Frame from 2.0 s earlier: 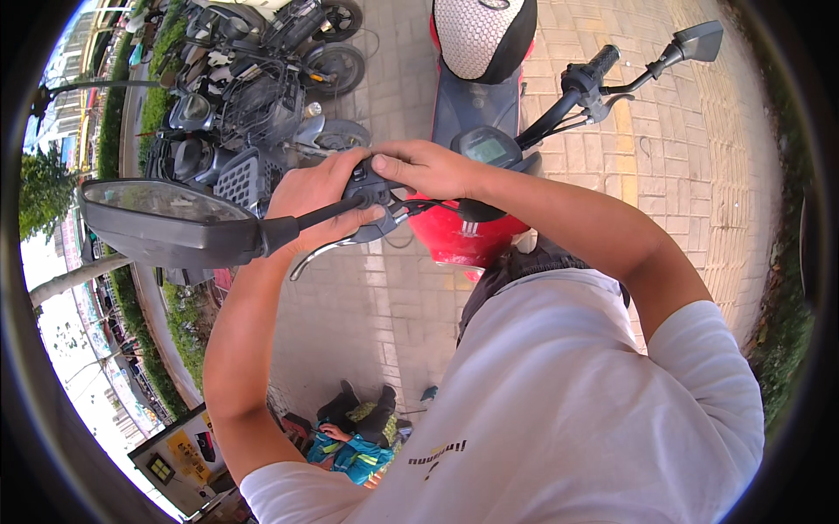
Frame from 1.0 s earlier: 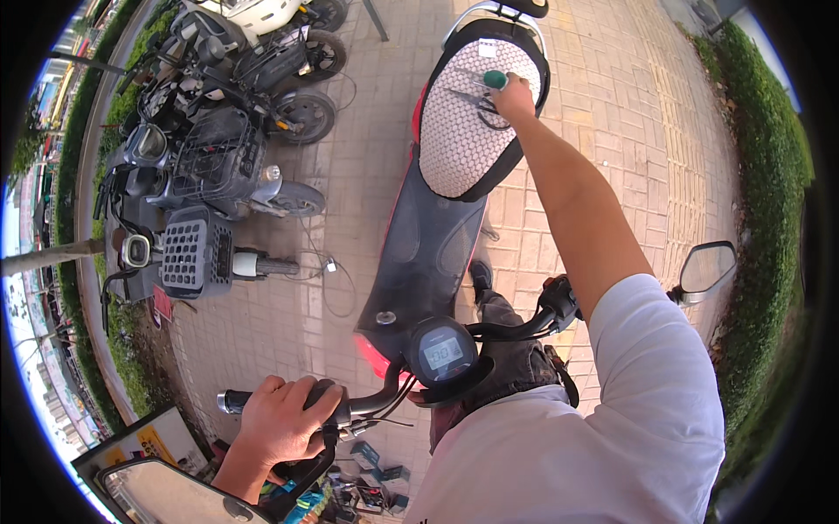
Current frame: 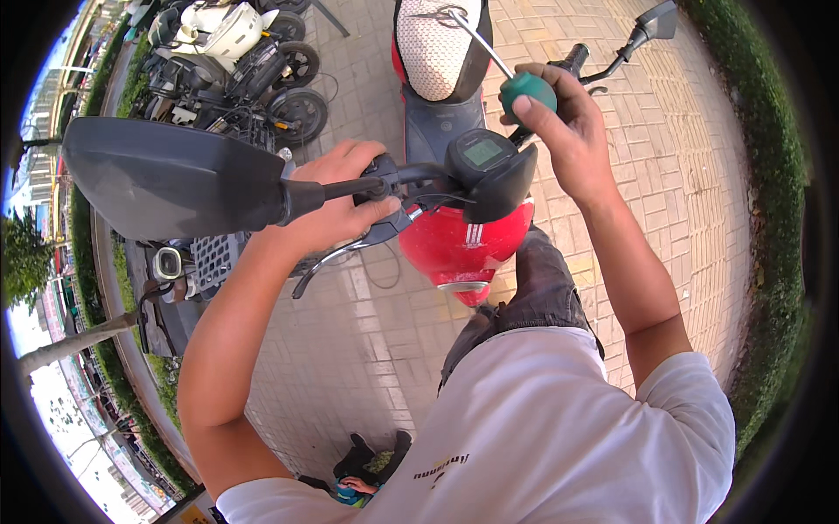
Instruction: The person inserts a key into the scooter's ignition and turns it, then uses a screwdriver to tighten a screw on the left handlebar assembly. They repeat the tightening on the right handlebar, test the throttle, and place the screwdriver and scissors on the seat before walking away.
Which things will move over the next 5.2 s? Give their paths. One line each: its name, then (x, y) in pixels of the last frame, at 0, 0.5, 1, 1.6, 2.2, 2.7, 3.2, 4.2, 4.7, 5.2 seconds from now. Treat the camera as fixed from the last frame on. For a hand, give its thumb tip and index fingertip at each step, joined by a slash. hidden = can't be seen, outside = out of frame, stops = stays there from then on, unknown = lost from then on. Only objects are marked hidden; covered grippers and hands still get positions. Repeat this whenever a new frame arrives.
green-handled screwdriver: (516, 83) (437, 295) (419, 319) (422, 308) (420, 298) (408, 306) (410, 298) (416, 296) (407, 307) (410, 298)
scooter throttle grip with switch housing: (372, 181) (374, 183) (378, 170) (385, 171) (391, 160) (394, 164) (386, 163) stops
left hand: (388, 207)/(376, 159) (387, 206)/(389, 155) (395, 190)/(398, 153) (401, 194)/(410, 160) (406, 185)/(414, 154) stops
right hand: (508, 98)/(506, 68) (426, 288)/(451, 252) (405, 274)/(437, 243) (447, 259)/(449, 232) (460, 262)/(454, 237) (416, 265)/(451, 242) (454, 261)/(446, 234) (438, 255)/(444, 230) (451, 273)/(461, 246) (452, 260)/(439, 236)

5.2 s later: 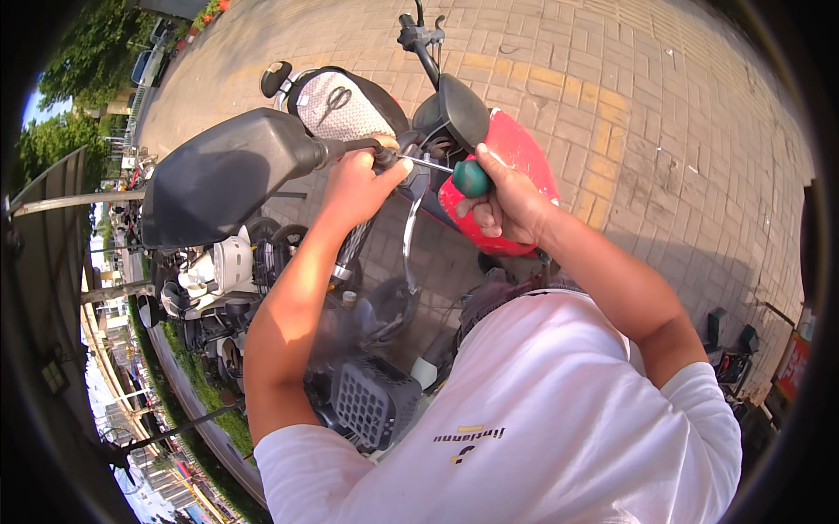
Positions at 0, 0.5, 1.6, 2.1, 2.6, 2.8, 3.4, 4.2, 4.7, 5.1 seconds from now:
right hand: (472, 154)/(458, 165) (454, 181)/(458, 151) (466, 154)/(449, 168) (470, 153)/(461, 141) (462, 159)/(447, 165) (474, 152)/(463, 130) (460, 161)/(450, 172) (445, 166)/(443, 161) (442, 196)/(451, 155) (435, 184)/(444, 156)

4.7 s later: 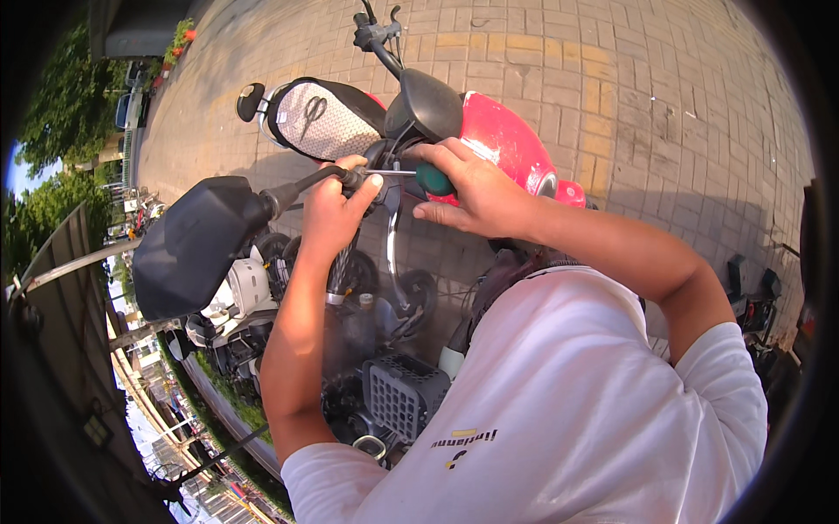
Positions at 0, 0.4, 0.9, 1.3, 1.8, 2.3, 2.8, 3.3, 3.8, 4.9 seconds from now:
green-handled screwdriver: (422, 174) (420, 177) (419, 177) (476, 203) (444, 225) (423, 219) (418, 206) (415, 209) (434, 214) (462, 175)
scooter throttle grip with switch housing: (351, 186) (351, 187) (351, 184) (351, 203) (325, 217) (302, 220) (314, 215) (313, 215) (350, 221) (395, 170)
left hand: (377, 181)/(363, 164) (376, 183)/(361, 167) (378, 180)/(362, 162) (374, 225)/(343, 163) (358, 233)/(320, 184) (329, 246)/(299, 188) (347, 235)/(304, 185) (342, 239)/(305, 184) (368, 238)/(334, 189) (385, 195)/(380, 181)
right hand: (417, 206)/(419, 161) (408, 194)/(414, 161) (413, 204)/(417, 181) (466, 226)/(468, 198) (445, 254)/(446, 210) (430, 238)/(429, 213) (428, 229)/(429, 211) (427, 229)/(421, 211) (426, 232)/(437, 186) (463, 152)/(454, 147)

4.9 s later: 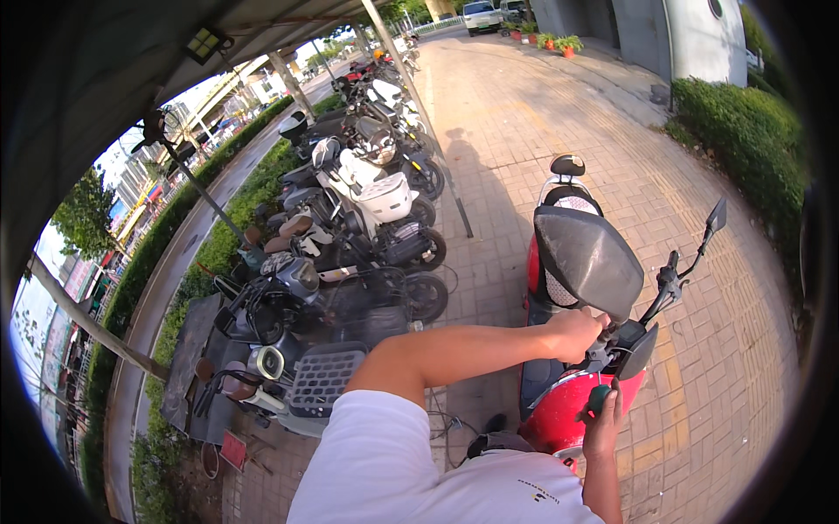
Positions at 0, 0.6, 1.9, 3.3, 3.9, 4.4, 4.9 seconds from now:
green-handled screwdriver: (599, 394) (608, 391) (610, 389) (613, 385) (617, 376) (607, 387) (591, 394)
scooter throttle grip with switch housing: (593, 347) (596, 346) (597, 348) (605, 341) (613, 333) (608, 340) (581, 342)
left hand: (573, 346)/(579, 338) (575, 350)/(594, 323) (577, 351)/(607, 311) (586, 352)/(608, 312) (591, 345)/(612, 305) (581, 348)/(598, 315) (570, 351)/(584, 325)
right hand: (620, 391)/(614, 379) (628, 384)/(606, 387) (611, 387)/(609, 373) (626, 377)/(612, 377) (628, 363)/(612, 365) (623, 371)/(603, 381) (598, 382)/(594, 379)

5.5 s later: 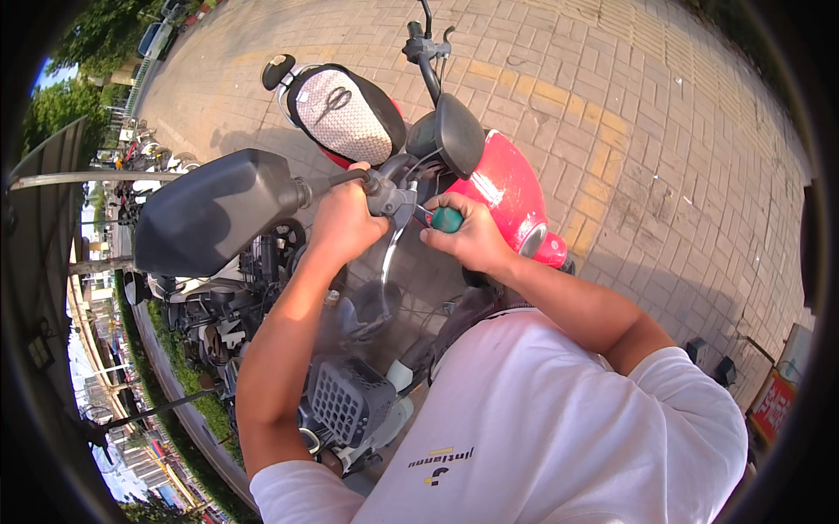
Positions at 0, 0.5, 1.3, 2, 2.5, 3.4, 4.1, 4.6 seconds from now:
green-handled screwdriver: (442, 217) (486, 213) (445, 209) (442, 207) (446, 210) (455, 200) (461, 194) (504, 262)
scooter throttle grip with switch housing: (376, 196) (368, 196) (370, 193) (370, 189) (380, 190) (393, 193) (386, 201) (377, 244)
left hand: (387, 219)/(372, 176) (380, 216)/(354, 186) (398, 198)/(387, 178) (397, 194)/(383, 183) (417, 193)/(396, 178) (420, 185)/(409, 188) (415, 190)/(413, 177) (344, 221)/(379, 209)
right hand: (423, 235)/(428, 210) (468, 233)/(480, 199) (435, 231)/(438, 199) (430, 218)/(429, 193) (440, 224)/(435, 191) (448, 210)/(439, 184) (449, 207)/(454, 183) (509, 256)/(500, 245)

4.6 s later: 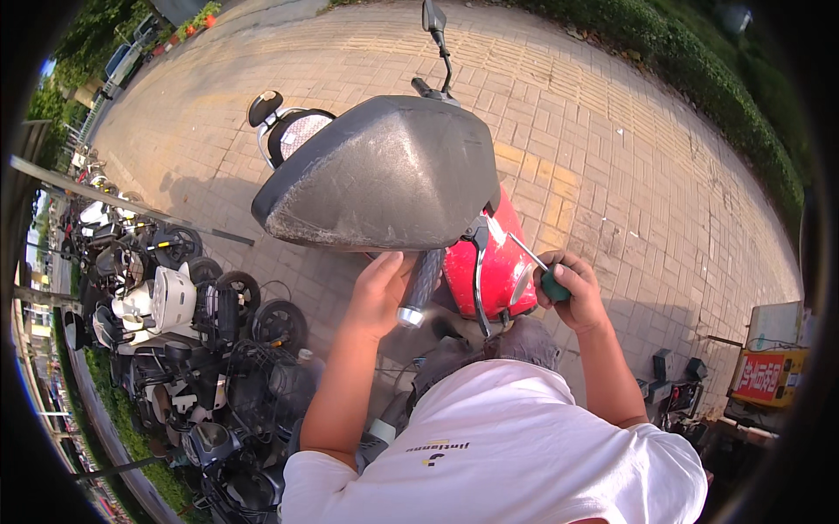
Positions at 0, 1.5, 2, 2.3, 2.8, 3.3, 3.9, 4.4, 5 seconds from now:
green-handled screwdriver: (548, 276) (311, 215) (312, 161) (313, 168) (313, 176) (314, 181) (308, 148) (314, 149) (321, 151)
scooter throttle grip with switch housing: (425, 272) (453, 242) (424, 261) (419, 246) (450, 257) (451, 265) (462, 293) (462, 298) (440, 260)
left hand: (394, 247)/(422, 240) (318, 184)/(323, 201) (328, 135)/(323, 151) (333, 144)/(328, 159) (339, 159)/(331, 172) (341, 168)/(333, 179) (323, 148)/(323, 145) (333, 161)/(334, 139) (338, 150)/(339, 137)
right hand: (557, 268)/(539, 265) (431, 284)/(465, 274) (400, 276)/(417, 290) (394, 238)/(443, 260) (445, 220)/(480, 257) (468, 236)/(492, 272) (432, 315)/(467, 313) (425, 304)/(468, 318) (426, 230)/(488, 268)

